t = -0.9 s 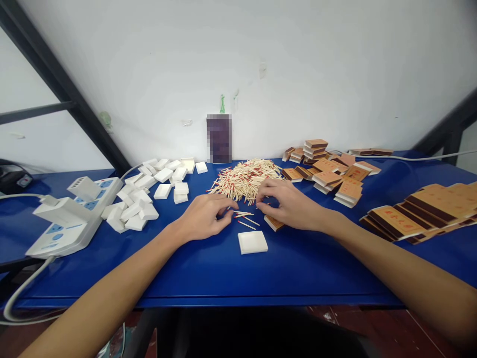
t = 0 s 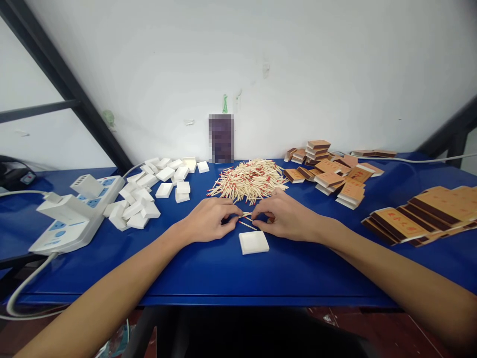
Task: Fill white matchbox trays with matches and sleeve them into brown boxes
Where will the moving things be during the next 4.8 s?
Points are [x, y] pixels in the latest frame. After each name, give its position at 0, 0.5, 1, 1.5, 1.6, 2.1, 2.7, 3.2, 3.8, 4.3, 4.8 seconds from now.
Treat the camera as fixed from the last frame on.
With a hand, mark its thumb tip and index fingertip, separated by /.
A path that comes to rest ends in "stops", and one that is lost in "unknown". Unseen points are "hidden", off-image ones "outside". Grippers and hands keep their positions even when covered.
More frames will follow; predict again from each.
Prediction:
brown matchbox sleeve: [278, 217] [277, 217] [288, 209] hidden hidden hidden hidden [294, 205] hidden hidden hidden
left hand: [236, 218]/[243, 218] [243, 227]/[246, 221] [252, 240]/[253, 226] [236, 213]/[237, 214] [236, 212]/[235, 214] [232, 206]/[231, 208] [244, 201]/[242, 204] [227, 201]/[222, 211] [228, 206]/[229, 205] [233, 211]/[238, 210] [235, 227]/[246, 226]
right hand: [254, 223]/[254, 224] [269, 221]/[267, 216] [276, 224]/[268, 215] [262, 209]/[263, 212] [260, 210]/[260, 213] [258, 214]/[254, 218] [248, 196]/[247, 201] [249, 211]/[244, 211] [261, 208]/[252, 208] [262, 211]/[254, 215] [262, 215]/[255, 218]

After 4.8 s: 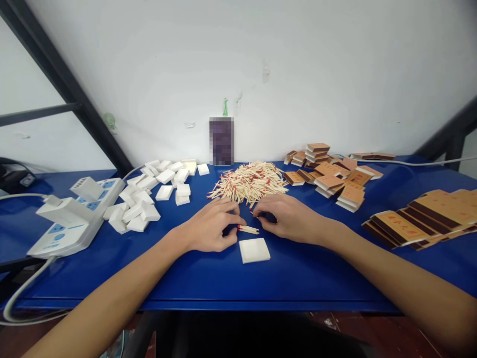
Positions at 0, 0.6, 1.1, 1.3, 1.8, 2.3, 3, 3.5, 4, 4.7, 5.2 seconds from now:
left hand: [235, 230]/[247, 229] [234, 216]/[242, 216] [232, 219]/[241, 222] [232, 219]/[239, 224] [231, 219]/[241, 222] [239, 213]/[239, 213] [242, 205]/[240, 213] [248, 202]/[241, 214] [247, 198]/[238, 213] [238, 210]/[238, 218] [239, 217]/[241, 217]
right hand: [262, 218]/[255, 222] [260, 207]/[250, 209] [256, 206]/[251, 206] [259, 203]/[254, 206] [262, 203]/[259, 208] [249, 214]/[248, 215] [249, 210]/[249, 208] [249, 208]/[247, 208] [253, 204]/[250, 203] [266, 219]/[263, 224] [254, 217]/[243, 208]

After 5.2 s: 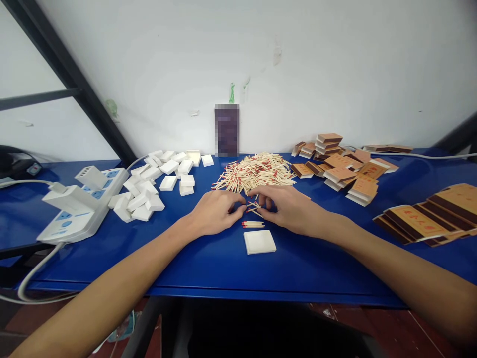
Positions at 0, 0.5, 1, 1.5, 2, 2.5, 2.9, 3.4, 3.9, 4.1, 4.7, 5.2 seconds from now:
bunch of red-tipped matches: [253, 224] [253, 224] [253, 224] [253, 224] [254, 221] [254, 220] [252, 216] [250, 212] [251, 211] [252, 213] [255, 241] [255, 234]
left hand: [244, 208]/[245, 208] [249, 209]/[248, 208] [245, 209]/[246, 210] [240, 208]/[242, 209] [250, 218]/[253, 215] [251, 227]/[253, 214] [249, 219]/[251, 216] [250, 215]/[248, 214] [246, 213]/[242, 215] [248, 215]/[244, 217] [251, 255]/[248, 241] [252, 240]/[244, 241]
right hand: [259, 209]/[248, 199] [260, 211]/[263, 211] [268, 209]/[268, 212] [266, 211]/[264, 213] [266, 214]/[266, 219] [270, 216]/[272, 216] [262, 208]/[258, 209] [253, 214]/[254, 216] [254, 212]/[255, 216] [258, 214]/[257, 218] [260, 242]/[258, 246] [261, 242]/[262, 248]

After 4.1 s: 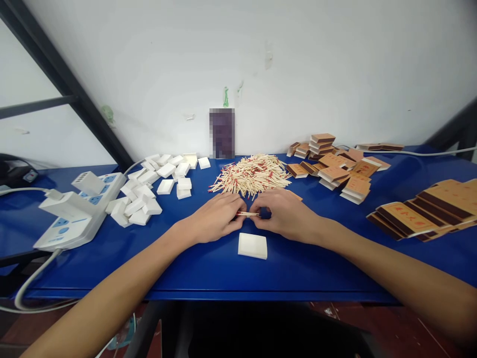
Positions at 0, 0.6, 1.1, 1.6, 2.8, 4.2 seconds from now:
white matchbox tray: [253, 246] [251, 242] [253, 238] [253, 237] [251, 234] [257, 240]
bunch of red-tipped matches: [248, 214] [251, 242] [252, 235] [255, 236] [251, 238] [258, 244]
left hand: [245, 216]/[241, 218] [248, 256]/[245, 242] [248, 241]/[241, 242] [250, 240]/[244, 239] [245, 249]/[242, 237] [239, 211]/[246, 200]
right hand: [254, 215]/[253, 219] [256, 243]/[254, 246] [257, 243]/[258, 248] [259, 244]/[258, 245] [254, 233]/[259, 237] [258, 211]/[256, 216]

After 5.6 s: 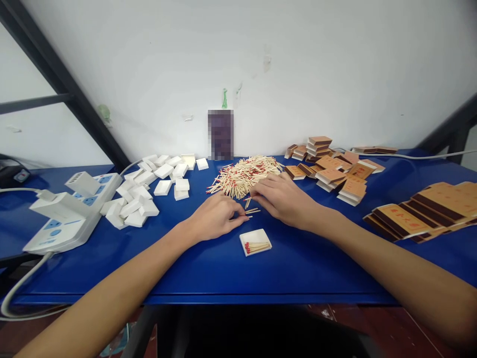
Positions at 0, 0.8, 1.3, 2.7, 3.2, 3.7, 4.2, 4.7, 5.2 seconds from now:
bunch of red-tipped matches: [252, 211] [249, 213] [247, 213] [250, 215] [248, 216] [249, 224] stops
left hand: [248, 219]/[243, 222] [237, 209]/[230, 218] [240, 204]/[235, 214] [239, 221]/[241, 223] [244, 220]/[241, 217] [242, 220]/[242, 218] [245, 220]/[252, 213] [247, 222]/[255, 216] [246, 226]/[254, 219]
right hand: [255, 197]/[255, 201] [253, 201]/[251, 203] [247, 200]/[248, 201] [260, 214]/[254, 209] [255, 213]/[254, 218] [261, 201]/[253, 200] [259, 202]/[250, 198] [259, 203]/[257, 205] [260, 207]/[257, 213]

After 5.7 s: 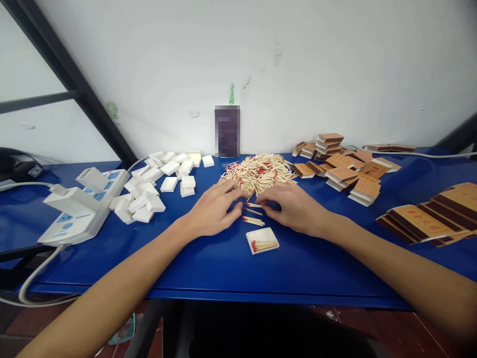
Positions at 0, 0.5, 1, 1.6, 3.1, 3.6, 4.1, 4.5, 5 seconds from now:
white matchbox tray: [262, 240] [262, 240] [262, 240] [262, 240] [262, 240] [262, 240] [263, 241] [262, 236] [255, 228]
bunch of red-tipped matches: [264, 245] [264, 245] [264, 245] [264, 245] [264, 245] [264, 245] [266, 245] [262, 240] [255, 233]
bunch of red-tipped matches: [253, 220] [253, 220] [253, 220] [253, 220] [251, 217] [256, 213] [261, 211] [265, 209] [256, 226]
left hand: [242, 203]/[249, 199] [243, 209]/[251, 202] [246, 217]/[252, 211] [237, 210]/[249, 207] [245, 203]/[225, 214] [242, 210]/[235, 218] [260, 250]/[249, 227] [256, 245]/[246, 233] [253, 241]/[241, 221]
right hand: [265, 205]/[258, 207] [267, 205]/[260, 208] [267, 202]/[256, 205] [266, 210]/[261, 215] [251, 222]/[249, 215] [257, 213]/[250, 216] [259, 213]/[251, 218] [264, 212]/[256, 214] [255, 228]/[254, 232]

